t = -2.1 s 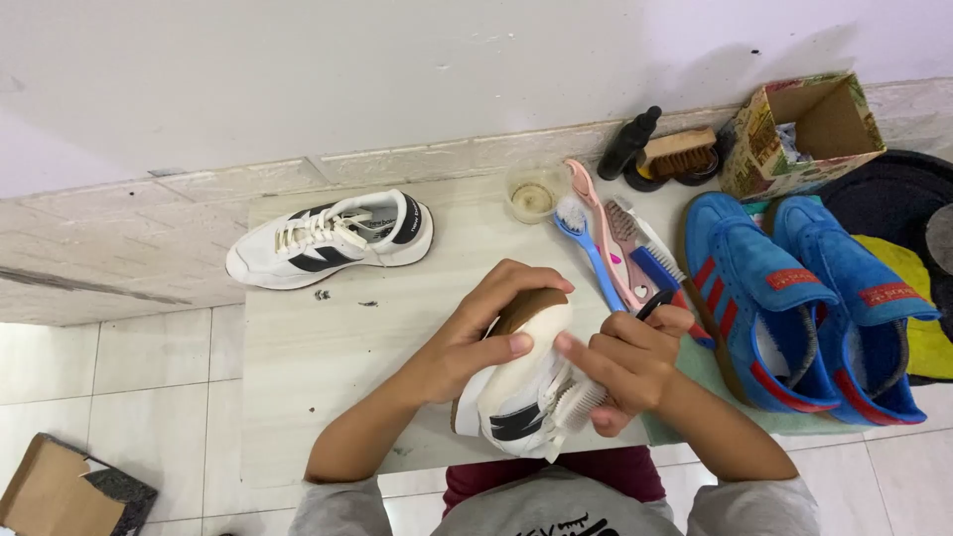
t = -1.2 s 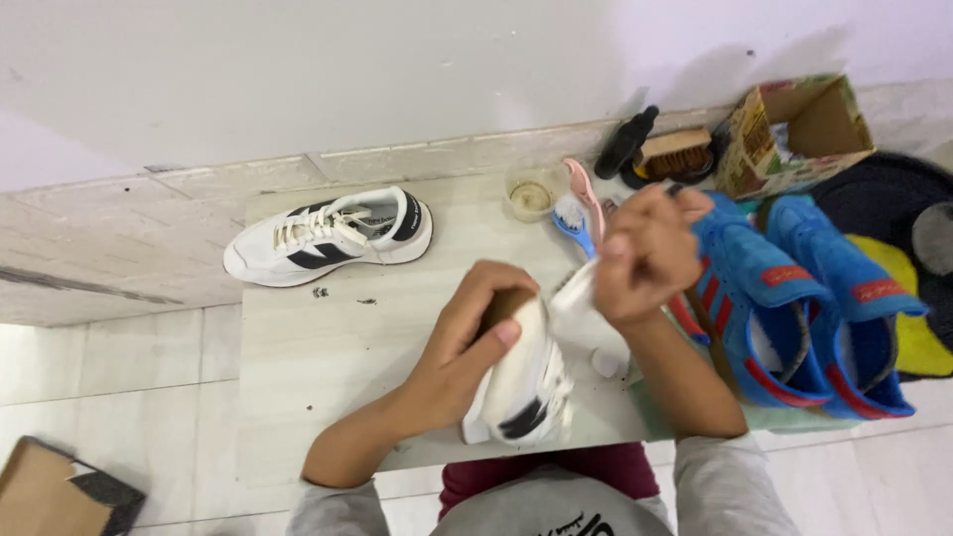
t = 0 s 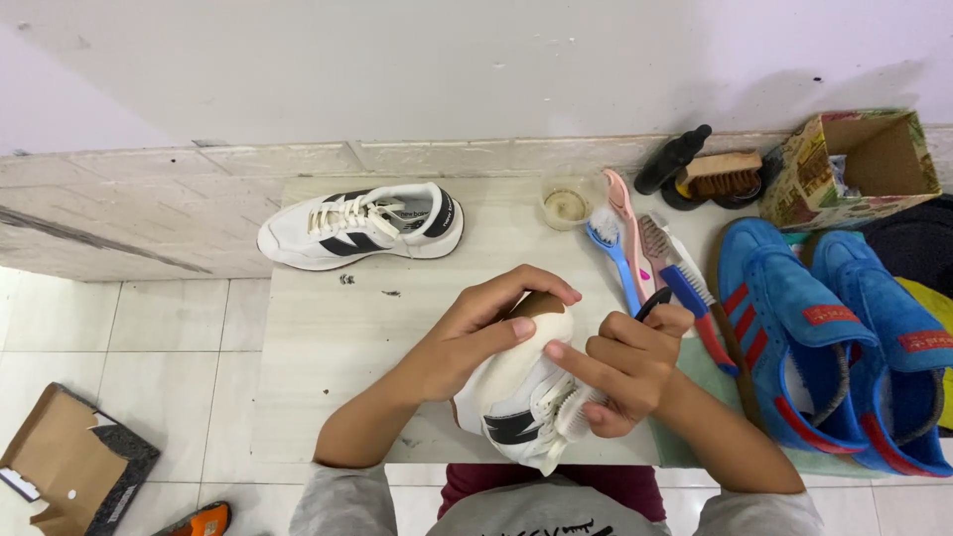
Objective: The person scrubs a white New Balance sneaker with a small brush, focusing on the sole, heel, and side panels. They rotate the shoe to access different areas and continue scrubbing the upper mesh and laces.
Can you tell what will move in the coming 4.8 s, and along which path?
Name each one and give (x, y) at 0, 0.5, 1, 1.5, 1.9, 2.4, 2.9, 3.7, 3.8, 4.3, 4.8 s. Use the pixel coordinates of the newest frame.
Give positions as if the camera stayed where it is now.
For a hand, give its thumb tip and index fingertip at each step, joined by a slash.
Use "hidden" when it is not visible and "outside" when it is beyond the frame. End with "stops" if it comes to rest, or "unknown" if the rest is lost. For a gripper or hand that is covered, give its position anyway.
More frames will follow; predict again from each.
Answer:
white New Balance sneaker: (520, 387) (522, 388) (499, 371) (491, 369) (512, 323) (560, 363) (546, 345) (538, 353) (554, 349) (544, 342) (554, 324)
white brush with black handle: (588, 395) (595, 392) (571, 391) (568, 389) (598, 378) (612, 375) (578, 329) (568, 354) (596, 325) (570, 304) (572, 422)
left hand: (534, 319)/(570, 299) (552, 365)/(559, 305) (534, 326)/(550, 298) (527, 331)/(528, 301) (506, 324)/(488, 294) (578, 438)/(558, 391) (532, 404)/(523, 353) (533, 414)/(532, 347) (528, 403)/(526, 352) (512, 387)/(511, 343) (514, 368)/(509, 332)
right hand: (594, 405)/(550, 342) (594, 411)/(554, 324) (567, 412)/(525, 346) (564, 412)/(527, 354) (618, 390)/(557, 329) (610, 327)/(606, 353) (583, 278)/(584, 311) (574, 307)/(580, 333) (602, 270)/(611, 305) (576, 261)/(594, 289) (555, 397)/(546, 329)

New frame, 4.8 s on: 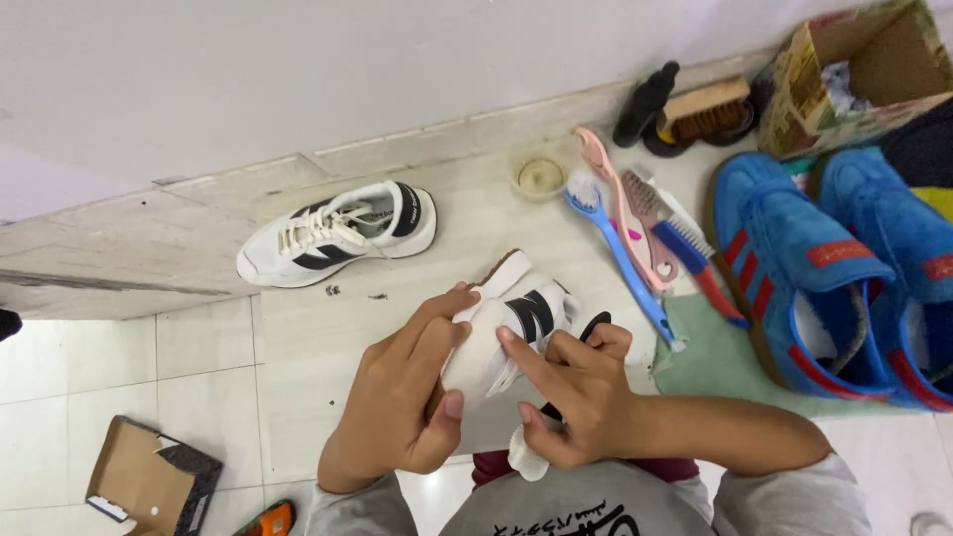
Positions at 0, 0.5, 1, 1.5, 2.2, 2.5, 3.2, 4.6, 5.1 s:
white New Balance sneaker: (503, 331) (510, 334) (515, 354) (513, 354) (531, 378) (542, 363) (524, 378) (495, 355) (481, 339)
white brush with black handle: (543, 424) (545, 437) (567, 360) (547, 298) (562, 341) (551, 305) (547, 356) (580, 381) (514, 442)
left hand: (456, 389)/(463, 343) (466, 396)/(472, 350) (518, 424)/(497, 377) (494, 412)/(485, 373) (545, 458)/(518, 416) (535, 458)/(511, 417) (519, 451)/(505, 404) (458, 411)/(472, 377) (440, 381)/(453, 351)
right hand: (525, 400)/(507, 331) (531, 416)/(500, 358) (558, 328)/(572, 341) (549, 256)/(566, 272) (537, 296)/(563, 317) (542, 270)/(563, 282) (524, 307)/(543, 329) (571, 327)/(538, 316) (500, 403)/(501, 331)

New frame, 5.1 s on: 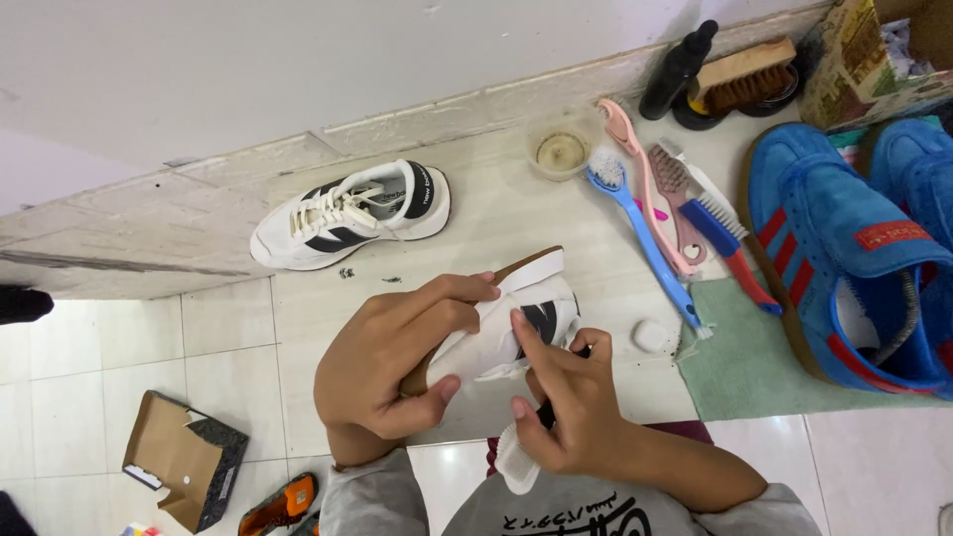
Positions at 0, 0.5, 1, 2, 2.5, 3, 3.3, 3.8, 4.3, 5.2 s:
white New Balance sneaker: (499, 328) (508, 326) (507, 322) (508, 325) (504, 337) (493, 338) (498, 337) (503, 325) (514, 322) (533, 328)
white brush with black handle: (533, 432) (513, 455) (511, 455) (556, 386) (547, 287) (538, 293) (563, 276) (532, 440) (540, 435) (569, 422)
left hand: (456, 372)/(469, 340) (456, 376)/(470, 339) (459, 374)/(468, 333) (460, 352)/(475, 324) (459, 370)/(474, 344) (439, 365)/(467, 336) (440, 354)/(460, 324) (451, 356)/(467, 328) (461, 362)/(475, 326) (472, 401)/(491, 375)
right hand: (518, 391)/(520, 317) (501, 424)/(490, 362) (499, 424)/(502, 353) (561, 341)/(588, 363) (552, 216)/(584, 264) (531, 232)/(559, 274) (568, 217)/(599, 262) (520, 416)/(518, 330) (533, 417)/(516, 334) (551, 381)/(535, 313)

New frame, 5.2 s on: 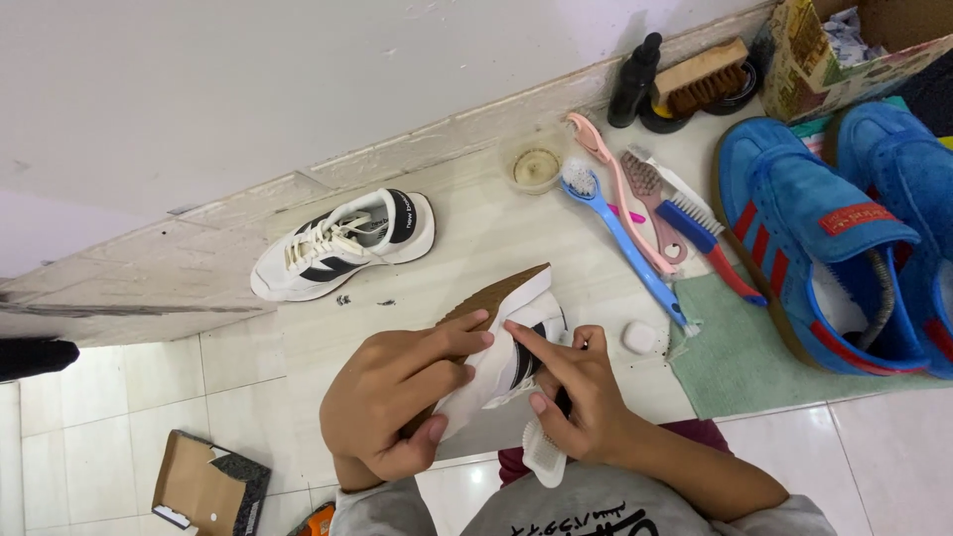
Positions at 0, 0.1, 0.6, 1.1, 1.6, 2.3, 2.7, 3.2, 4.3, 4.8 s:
white brush with black handle: (551, 429) (551, 430) (546, 437) (531, 472) (527, 454) (517, 467) (532, 434) (525, 425) (552, 311) (541, 419)
left hand: (442, 413)/(463, 388) (441, 414)/(462, 388) (436, 411)/(458, 386) (436, 411)/(459, 385) (437, 415)/(465, 388) (433, 417)/(480, 372) (434, 424)/(480, 374) (455, 419)/(482, 386) (458, 409)/(481, 385) (462, 414)/(482, 401)
right hand: (531, 390)/(511, 325) (531, 389)/(510, 325) (527, 407)/(511, 336) (513, 452)/(490, 383) (513, 421)/(507, 343) (506, 446)/(493, 380) (518, 399)/(512, 330) (519, 372)/(534, 378) (547, 259)/(573, 293) (522, 351)/(547, 374)

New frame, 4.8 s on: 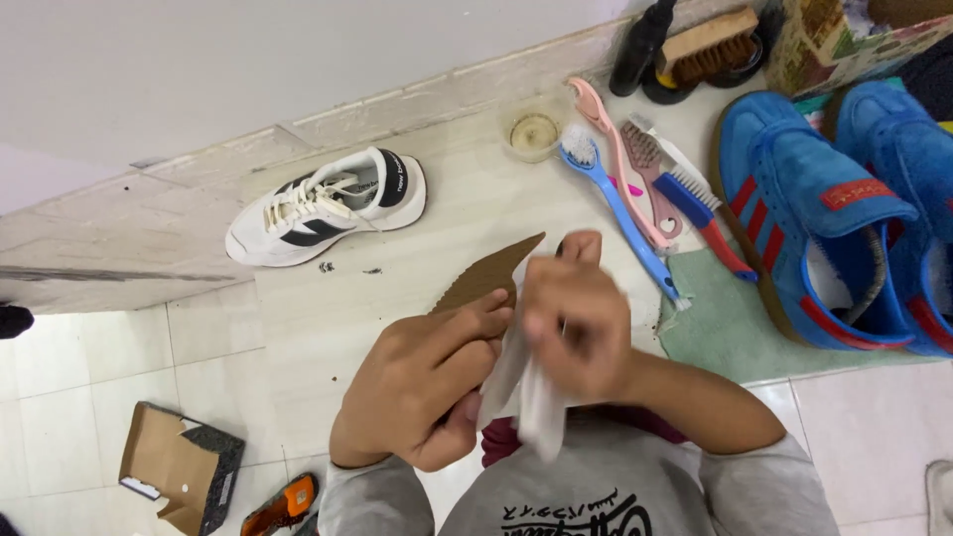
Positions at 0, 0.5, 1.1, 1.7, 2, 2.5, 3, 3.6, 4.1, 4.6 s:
white New Balance sneaker: (497, 313) (493, 314) (503, 322) (501, 317) (503, 318) (507, 315) (502, 319) (493, 328) (482, 350) (495, 349)
white brush with black handle: (545, 387) (526, 322) (539, 463) (548, 416) (545, 431) (530, 475) (536, 443) (522, 478) (558, 489) (615, 433)
left hand: (463, 382)/(483, 369) (453, 387)/(471, 367) (469, 387)/(479, 357) (469, 387)/(476, 357) (473, 390)/(481, 357) (471, 388)/(475, 364) (471, 387)/(478, 358) (465, 397)/(478, 377) (529, 529)/(500, 386) (565, 444)/(557, 339)
right hand: (530, 317)/(550, 342) (513, 258)/(536, 300) (536, 450)/(516, 393) (536, 386)/(524, 309) (532, 402)/(521, 318) (512, 474)/(492, 397) (523, 417)/(521, 334) (524, 473)/(488, 421) (558, 479)/(534, 418) (615, 393)/(617, 409)

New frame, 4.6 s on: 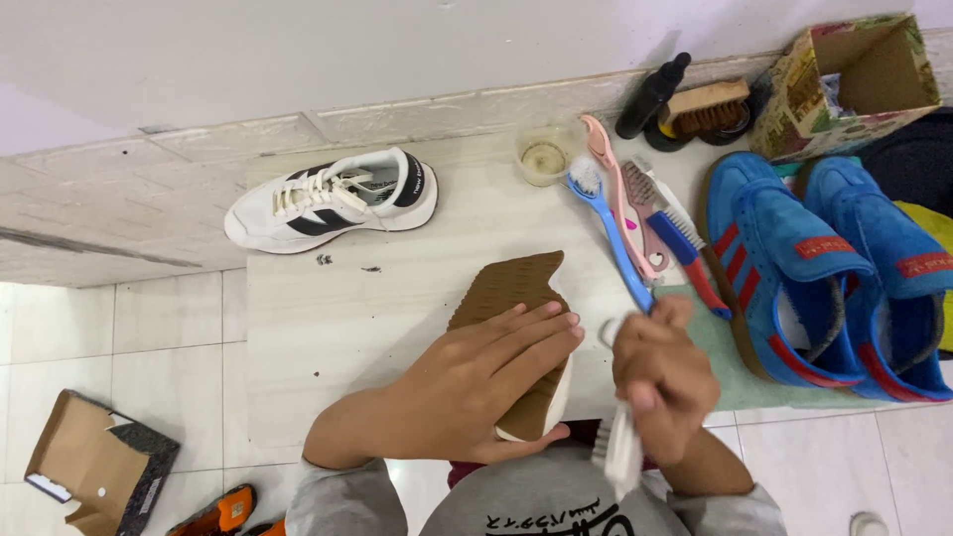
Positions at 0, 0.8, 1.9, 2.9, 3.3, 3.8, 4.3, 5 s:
white brush with black handle: (625, 424) (622, 400) (629, 439) (604, 386) (618, 333) (598, 359) (604, 444) (579, 484)
left hand: (574, 435)/(580, 333) (574, 427)/(587, 329) (578, 421)/(587, 329) (577, 427)/(584, 336) (576, 425)/(586, 337) (573, 415)/(579, 329) (587, 421)/(585, 334) (576, 427)/(583, 339)
right hand: (632, 384)/(624, 405) (628, 313)/(673, 365) (624, 416)/(589, 383) (598, 322)/(633, 354) (625, 281)/(658, 312) (601, 291)/(637, 328) (610, 419)/(578, 369) (590, 473)/(559, 432)

